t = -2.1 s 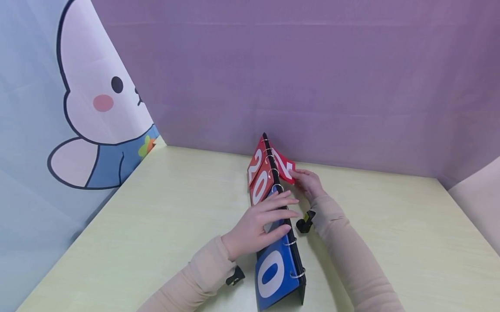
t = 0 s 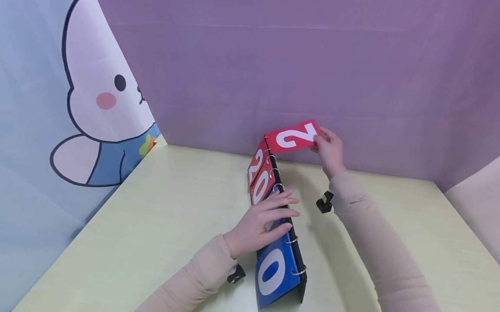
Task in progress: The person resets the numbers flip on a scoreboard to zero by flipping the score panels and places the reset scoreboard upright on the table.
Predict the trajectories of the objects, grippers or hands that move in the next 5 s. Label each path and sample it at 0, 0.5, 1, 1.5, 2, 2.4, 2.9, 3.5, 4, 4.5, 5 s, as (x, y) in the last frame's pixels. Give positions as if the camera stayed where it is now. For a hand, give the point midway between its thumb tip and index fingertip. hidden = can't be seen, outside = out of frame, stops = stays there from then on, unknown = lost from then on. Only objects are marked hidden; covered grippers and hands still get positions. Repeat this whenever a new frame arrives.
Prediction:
red score card numbered 2 and 1: (294, 138) (284, 122) (268, 119) (247, 127) (237, 145) (247, 159) (259, 159) stops
right hand: (315, 131) (287, 121) (265, 141) (259, 150) (258, 156) (258, 159) (260, 156) (276, 163) (289, 167) (298, 172) (297, 175)

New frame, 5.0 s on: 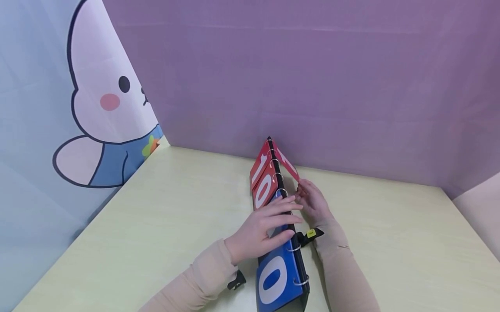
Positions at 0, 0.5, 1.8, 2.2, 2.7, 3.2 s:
red score card numbered 1 and 0: (286, 162) (288, 163) (298, 154) (301, 145) (296, 130) (278, 121)
right hand: (300, 180) (298, 178) (318, 157) (316, 137) (301, 125) (276, 139)

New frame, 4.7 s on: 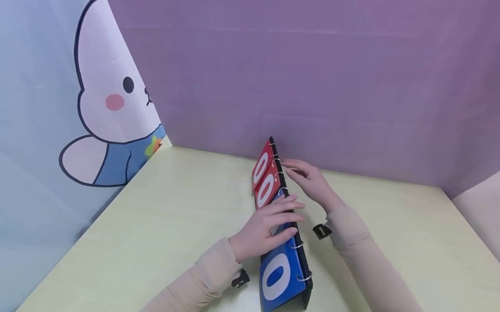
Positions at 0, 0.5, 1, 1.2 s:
left hand: (300, 225) (296, 212) (259, 160) (254, 148)
right hand: (282, 169) (297, 203) (300, 248) (298, 258)

